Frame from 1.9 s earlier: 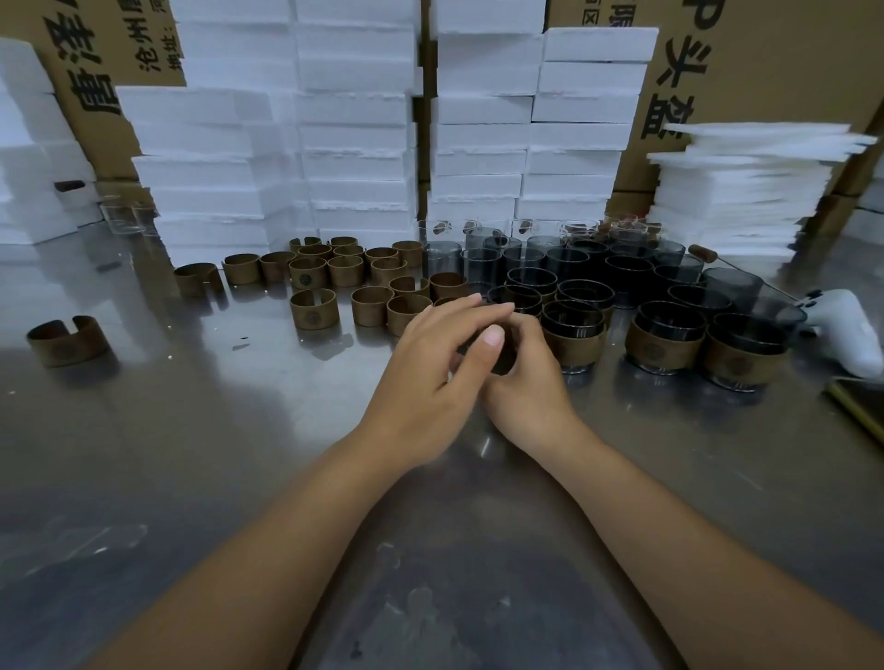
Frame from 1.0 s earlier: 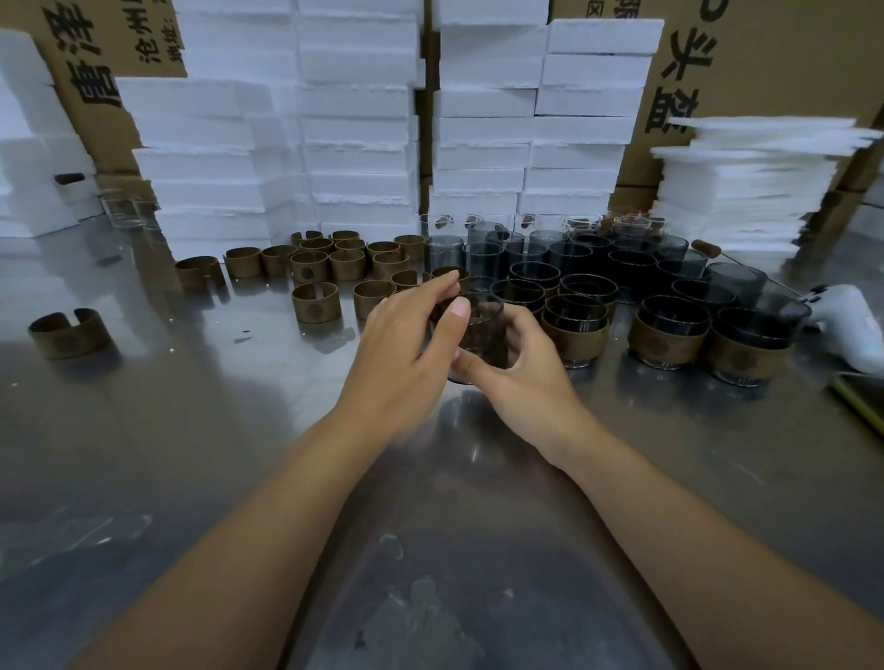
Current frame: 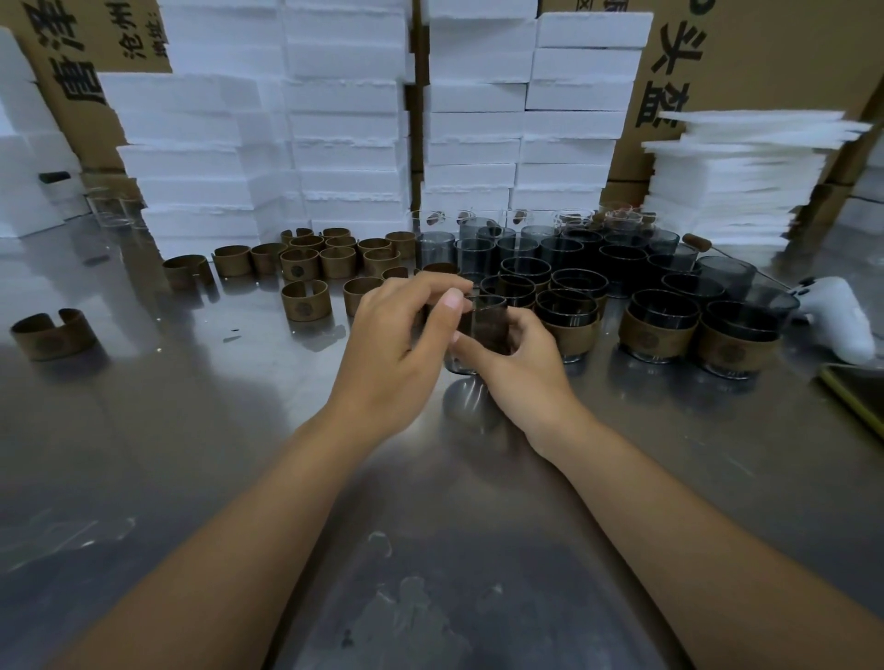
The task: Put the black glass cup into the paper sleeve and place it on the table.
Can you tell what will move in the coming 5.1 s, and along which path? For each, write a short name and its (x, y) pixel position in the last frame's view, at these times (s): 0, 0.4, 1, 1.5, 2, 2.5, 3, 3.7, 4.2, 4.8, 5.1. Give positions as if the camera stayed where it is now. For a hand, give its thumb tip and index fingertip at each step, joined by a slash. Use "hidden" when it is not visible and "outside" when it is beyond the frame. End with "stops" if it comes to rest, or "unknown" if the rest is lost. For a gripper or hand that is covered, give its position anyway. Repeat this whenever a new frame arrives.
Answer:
black glass cup: (477, 332) (473, 330) (447, 327) (455, 323) stops
left hand: (452, 288)/(476, 281) (464, 319)/(453, 274) (469, 316)/(431, 273) (487, 340)/(448, 270) (492, 343)/(457, 274) (484, 344)/(454, 271) (488, 357)/(463, 275) (485, 329)/(458, 268) (485, 348)/(454, 276) (489, 346)/(459, 279) (481, 339)/(457, 274)
right hand: (441, 331)/(473, 310) (446, 332)/(473, 305) (424, 348)/(453, 295) (486, 314)/(473, 313) (489, 307)/(448, 311) (492, 300)/(438, 330) (490, 316)/(469, 315) (493, 291)/(438, 304) (490, 303)/(453, 335) (492, 307)/(459, 311) (490, 295)/(441, 307)

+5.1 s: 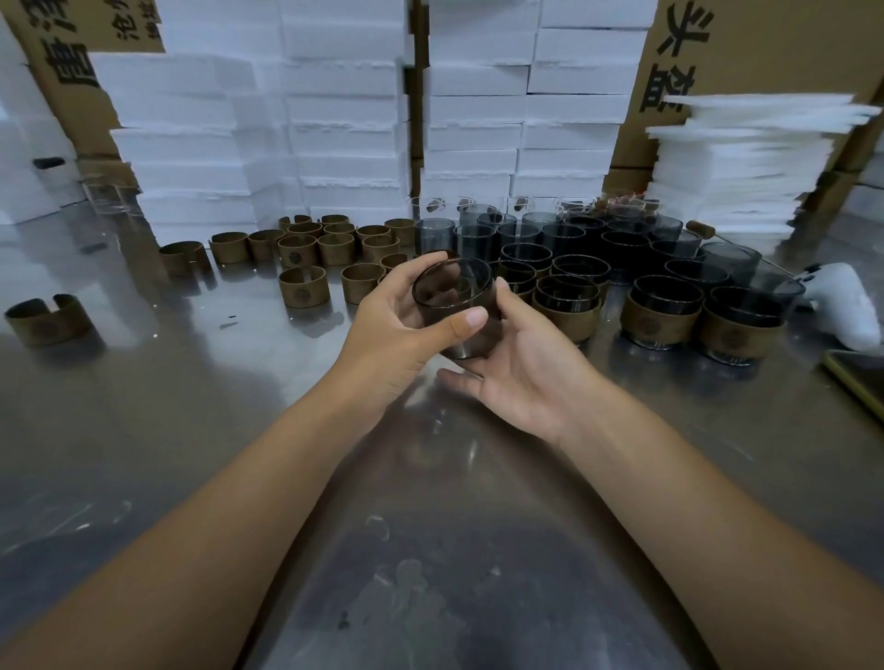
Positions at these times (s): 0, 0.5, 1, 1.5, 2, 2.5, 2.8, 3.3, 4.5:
black glass cup: (457, 305) (453, 313) (446, 310) (457, 300) (461, 299) (454, 288) (456, 277) (469, 282) (460, 272)
left hand: (480, 322)/(456, 258) (482, 330)/(455, 261) (459, 279)/(446, 270) (465, 298)/(460, 286) (452, 286)/(468, 304) (431, 272)/(464, 292) (420, 265)/(452, 281) (454, 283)/(463, 275) (429, 270)/(465, 282)
right hand: (490, 279)/(440, 292) (486, 294)/(443, 328) (462, 267)/(434, 285) (466, 277)/(449, 281) (461, 278)/(470, 286) (472, 266)/(449, 285) (460, 273)/(447, 260) (458, 273)/(453, 274) (483, 253)/(432, 280)

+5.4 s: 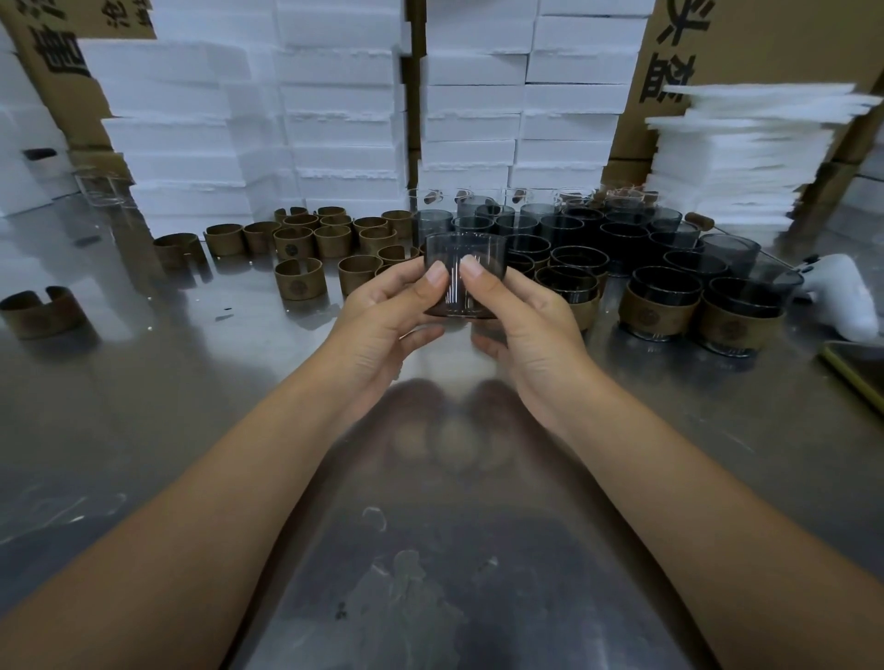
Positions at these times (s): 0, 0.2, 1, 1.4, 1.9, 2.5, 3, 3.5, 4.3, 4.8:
black glass cup: (464, 275) (461, 271) (475, 282) (466, 277) (471, 273) (460, 287) (462, 285) (468, 276) (492, 261) (477, 267)
left hand: (445, 273)/(459, 263) (445, 266)/(462, 261) (454, 279)/(463, 274) (448, 274)/(467, 277) (440, 266)/(460, 273) (456, 287)/(465, 283) (449, 272)/(469, 267) (465, 287)/(462, 276) (430, 285)/(417, 259) (434, 317)/(404, 268)
right hand: (457, 265)/(443, 271) (476, 261)/(450, 268) (467, 259)/(475, 252) (462, 260)/(451, 265) (483, 251)/(465, 250) (456, 272)/(446, 279) (479, 260)/(466, 275) (505, 241)/(455, 288) (494, 256)/(479, 285) (485, 259)/(466, 286)

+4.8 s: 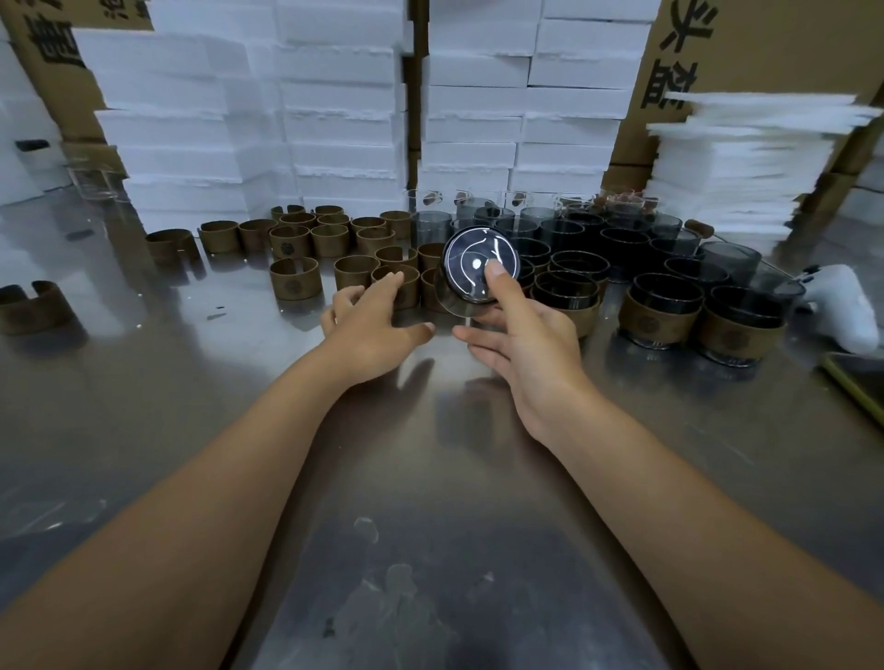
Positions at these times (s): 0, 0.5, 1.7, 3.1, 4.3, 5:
black glass cup: (477, 271) (477, 273) (485, 309) (490, 300) (485, 295) (475, 282)
brown paper sleeve: (398, 287) (402, 296) (465, 254) (498, 261) (493, 258) (480, 254)
left hand: (431, 320)/(402, 269) (422, 311)/(406, 291) (476, 265)/(463, 253) (474, 273)/(480, 236) (461, 263)/(488, 270) (451, 265)/(456, 260)
right hand: (485, 263)/(465, 289) (487, 264)/(471, 296) (493, 263)/(470, 277) (506, 253)/(475, 261) (513, 251)/(481, 261) (518, 246)/(468, 270)

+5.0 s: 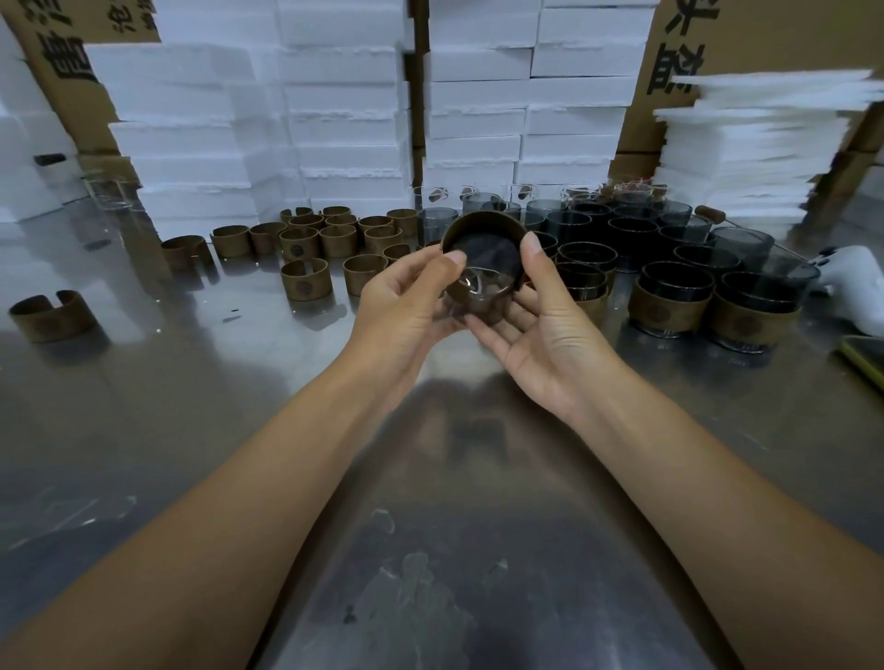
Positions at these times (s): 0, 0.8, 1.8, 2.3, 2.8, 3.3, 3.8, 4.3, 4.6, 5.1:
black glass cup: (482, 276) (485, 282) (498, 296) (485, 265) (486, 274) (502, 307) (517, 308) (536, 302) (540, 287) (540, 287)
brown paper sleeve: (483, 249) (485, 273) (482, 288) (484, 253) (485, 273) (502, 319) (516, 324) (533, 315) (541, 298) (541, 298)
left hand: (457, 260)/(462, 256) (455, 279)/(466, 278) (490, 309)/(465, 253) (467, 275)/(475, 259) (475, 286)/(463, 250) (445, 289)/(449, 263) (436, 286)/(442, 267) (429, 283)/(434, 263) (429, 284)/(433, 264) (458, 272)/(468, 252)
right hand: (523, 240)/(474, 265) (520, 252)/(490, 275) (530, 251)/(472, 270) (489, 260)/(505, 209) (495, 255)/(505, 232) (468, 304)/(525, 236) (483, 311)/(525, 243) (515, 298)/(550, 249) (539, 295)/(565, 247) (536, 305)/(525, 282)

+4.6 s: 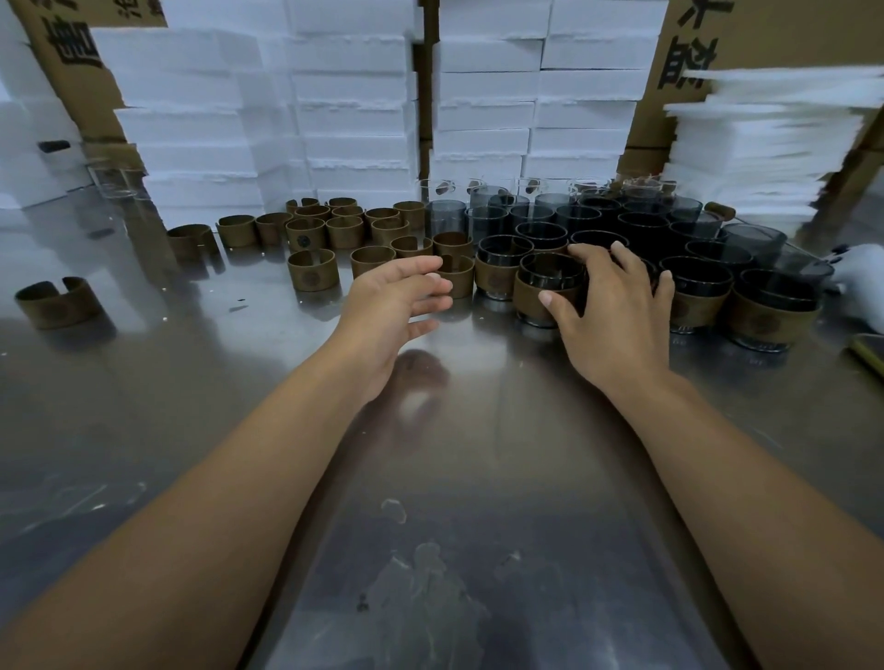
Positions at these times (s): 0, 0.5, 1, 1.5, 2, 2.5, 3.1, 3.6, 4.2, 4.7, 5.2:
black glass cup: (488, 225) (488, 225) (488, 225) (494, 206) (485, 180) (487, 283) (499, 271) (504, 273) (493, 288) (504, 277) (506, 274)
left hand: (439, 276)/(444, 255) (468, 263)/(479, 244) (485, 217)/(491, 210) (498, 197)/(489, 201) (482, 163)/(476, 165) (487, 266)/(486, 245) (491, 263)/(506, 224) (477, 250)/(483, 225) (485, 242)/(505, 218) (484, 244)/(512, 238) (457, 242)/(473, 230)
right hand: (549, 288)/(576, 241) (547, 298)/(535, 275) (532, 311)/(523, 294) (535, 305)/(527, 295) (457, 291)/(508, 227) (448, 293)/(482, 265) (456, 284)/(485, 270) (455, 284)/(489, 259) (440, 312)/(472, 266) (455, 287)/(492, 265) (458, 287)/(495, 261)

